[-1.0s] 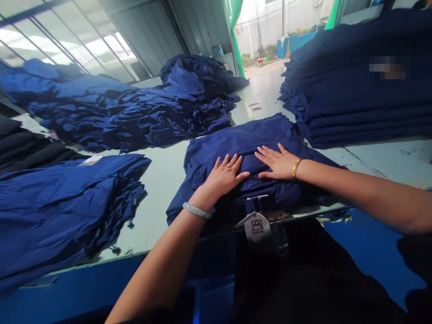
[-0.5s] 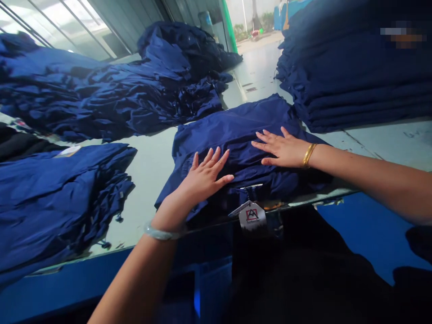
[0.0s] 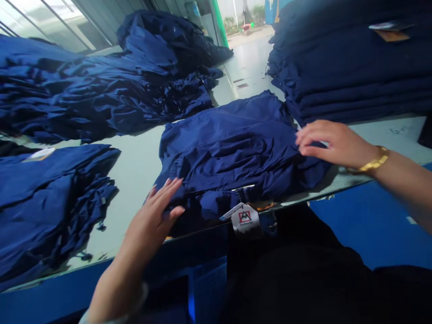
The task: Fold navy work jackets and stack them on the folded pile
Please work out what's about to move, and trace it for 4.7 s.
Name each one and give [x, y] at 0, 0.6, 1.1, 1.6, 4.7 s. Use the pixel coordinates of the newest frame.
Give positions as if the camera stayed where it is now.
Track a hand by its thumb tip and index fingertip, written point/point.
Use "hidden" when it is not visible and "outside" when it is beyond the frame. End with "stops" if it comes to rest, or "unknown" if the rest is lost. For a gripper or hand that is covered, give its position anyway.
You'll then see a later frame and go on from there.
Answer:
navy work jacket with hang tag: [236, 160] [240, 162] [233, 167] [235, 177] [245, 178]
left hand: [182, 207]/[183, 182] [165, 239]/[171, 233] [145, 223]/[156, 211] [175, 125]/[176, 128] [158, 189]/[153, 174]
right hand: [295, 155]/[289, 153] [324, 187]/[310, 185] [318, 158]/[303, 155] [237, 103]/[241, 102] [268, 140]/[265, 124]

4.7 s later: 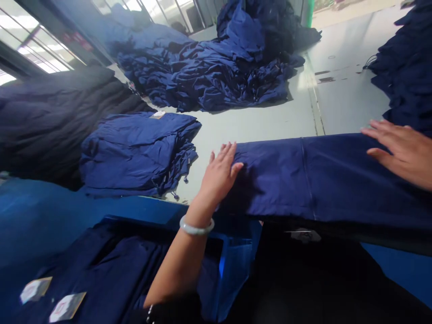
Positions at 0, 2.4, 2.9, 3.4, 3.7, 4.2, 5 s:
navy work jacket with hang tag: [317, 184] [299, 183] [299, 188] [298, 185] [300, 185] [293, 184] [303, 178]
left hand: [237, 165]/[233, 150] [255, 140]/[251, 142] [275, 144]/[277, 136] [276, 144]/[278, 139] [275, 143]/[278, 130] [264, 149]/[267, 134] [245, 197]/[242, 173]
right hand: [360, 153]/[359, 132] [352, 138]/[351, 140] [277, 142]/[277, 136] [291, 148]/[287, 147] [303, 154]/[295, 136] [322, 174]/[307, 153] [383, 229]/[367, 190]

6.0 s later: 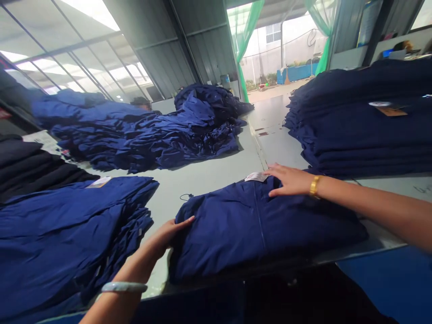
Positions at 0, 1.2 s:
left hand: [198, 217]/[191, 227] [239, 176]/[240, 176]
right hand: [270, 195]/[263, 175] [247, 190]/[243, 189]

